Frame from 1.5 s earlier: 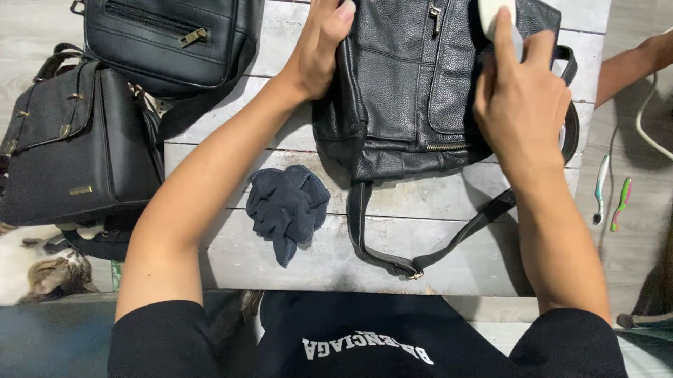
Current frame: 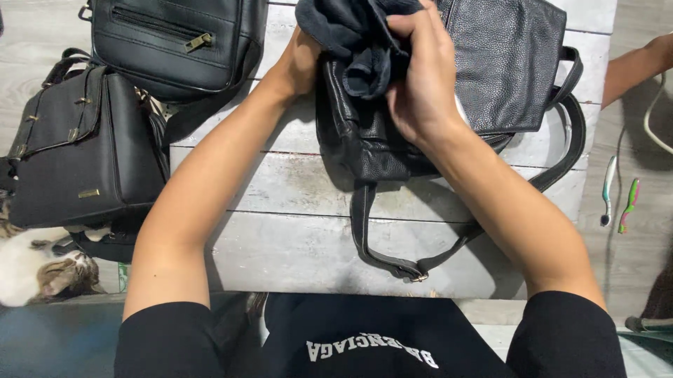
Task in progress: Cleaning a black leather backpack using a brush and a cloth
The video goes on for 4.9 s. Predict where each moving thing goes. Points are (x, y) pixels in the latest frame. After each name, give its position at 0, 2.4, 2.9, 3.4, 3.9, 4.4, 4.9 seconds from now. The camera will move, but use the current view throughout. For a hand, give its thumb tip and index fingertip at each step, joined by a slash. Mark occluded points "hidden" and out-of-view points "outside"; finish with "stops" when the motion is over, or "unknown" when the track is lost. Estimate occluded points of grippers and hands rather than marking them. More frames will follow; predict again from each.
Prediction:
dark blue-grey cloth: (355, 37) (365, 30) (363, 87) (364, 23) (356, 69) (377, 47) (375, 138)
left hand: (345, 46)/(355, 31) (333, 23)/(345, 28) (331, 22)/(351, 20) (329, 21)/(347, 20) (327, 16)/(351, 21) (345, 26)/(367, 20) (339, 25)/(333, 45)
right hand: (392, 21)/(403, 22) (367, 40)/(373, 14) (366, 95)/(348, 58) (368, 61)/(353, 18) (364, 89)/(340, 45) (375, 63)/(367, 26) (373, 145)/(368, 111)

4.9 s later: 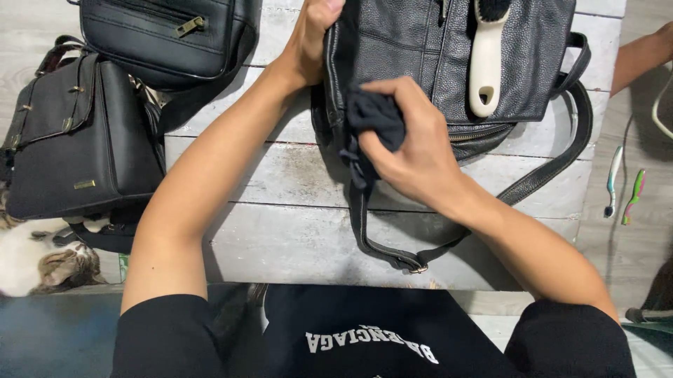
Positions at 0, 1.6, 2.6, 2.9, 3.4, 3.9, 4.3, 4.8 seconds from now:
black pebbled leather backpack: (433, 65) (438, 63) (442, 60) (437, 58) (412, 64) (403, 68) (406, 71) (403, 74)
dark blue-grey cloth: (373, 124) (347, 250) (305, 211) stops
white brush with black bristles: (487, 48) (487, 48) (494, 36) (591, 26) (532, 36) (485, 12) (444, 108) (455, 117)
left hand: (336, 3)/(330, 25) (406, 25)/outside (424, 106)/(415, 88) (423, 105)/(410, 88) (400, 112)/(388, 85) (411, 38)/outside (403, 28)/outside (417, 39)/(429, 1)
right hand: (371, 130)/(366, 95) (361, 267)/(328, 237) (489, 52)/(504, 32) (579, 22)/(596, 29) (522, 49)/(543, 51) (490, 27)/outside (465, 115)/(435, 88) (476, 124)/(448, 98)

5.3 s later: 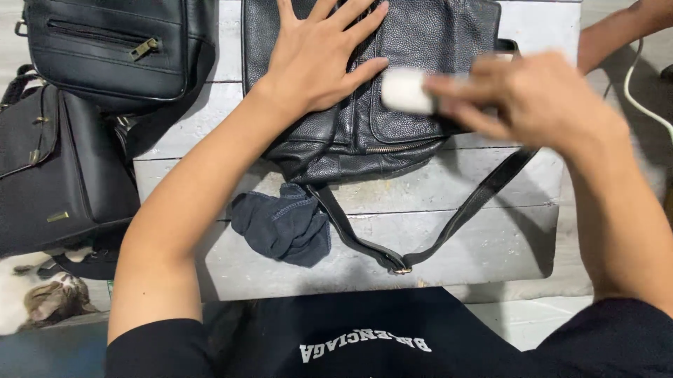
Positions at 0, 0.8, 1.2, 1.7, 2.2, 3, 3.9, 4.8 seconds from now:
white brush with black bristles: (431, 92) (478, 96) (496, 110) (504, 56) (480, 43) (436, 124) (463, 90) (538, 4)
left hand: (386, 59)/(384, 4) (397, 85)/(386, 2) (396, 84)/(386, 1) (397, 84)/outside (394, 84)/(384, 1) (382, 64)/(385, 2) (361, 46)/(383, 3) (296, 236)/(290, 205)
right hand: (452, 106)/(426, 82) (497, 106)/(479, 79) (516, 119)/(500, 94) (516, 80)/(513, 57) (493, 68)/(487, 42) (453, 138)/(430, 110) (476, 113)/(462, 88) (532, 18)/outside

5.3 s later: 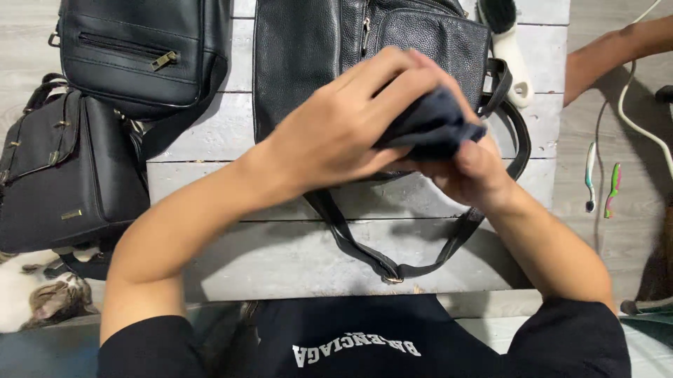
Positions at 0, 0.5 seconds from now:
left hand: (414, 139)/(430, 91) (360, 35)/(371, 13)

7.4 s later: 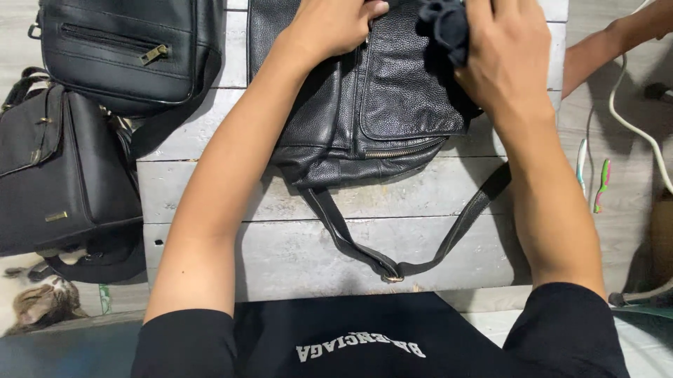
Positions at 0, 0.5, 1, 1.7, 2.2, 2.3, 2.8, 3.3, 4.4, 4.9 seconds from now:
dark blue-grey cloth: (446, 27) (379, 148) (386, 120) (384, 139) (221, 141) (226, 141) (185, 115) stops
white brush with black bristles: hidden (515, 41) (515, 41) (515, 41) (515, 41) (515, 41) (517, 38) (584, 23) (652, 70) (452, 24)
left hand: (383, 7)/(362, 9) (384, 6)/(363, 11) (384, 8)/(365, 10) (364, 141)/(403, 100) (216, 147)/(199, 128) (225, 147)/(206, 125) (421, 41)/(403, 14) (439, 6)/(406, 20) (397, 56)/(404, 31) unknown
right hand: (473, 49)/(476, 11) (395, 168)/(382, 119) (403, 135)/(403, 93) (440, 180)/(433, 101) (518, 42)/(530, 39) (517, 43)/(529, 42) (516, 49)/(529, 51) (581, 22)/(574, 23) (580, 107)/(614, 115) (470, 43)/(460, 3)

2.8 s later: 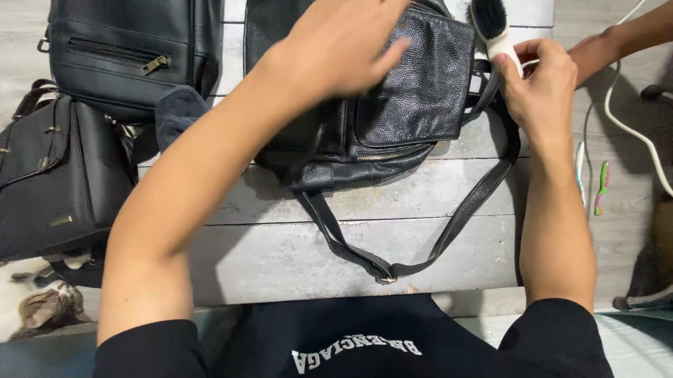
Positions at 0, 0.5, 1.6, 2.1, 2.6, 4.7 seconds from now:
white brush with black bristles: (498, 44) (558, 29) (628, 72) (429, 32) (383, 68) (410, 129)
left hand: (405, 48)/(387, 23) (424, 15)/(394, 29) (383, 63)/(389, 39) unknown
right hand: (501, 55)/(513, 57) (559, 28)/(554, 29) (565, 109)/(599, 117) (451, 49)/(440, 12) (395, 98)/(388, 59) (434, 152)/(411, 121)

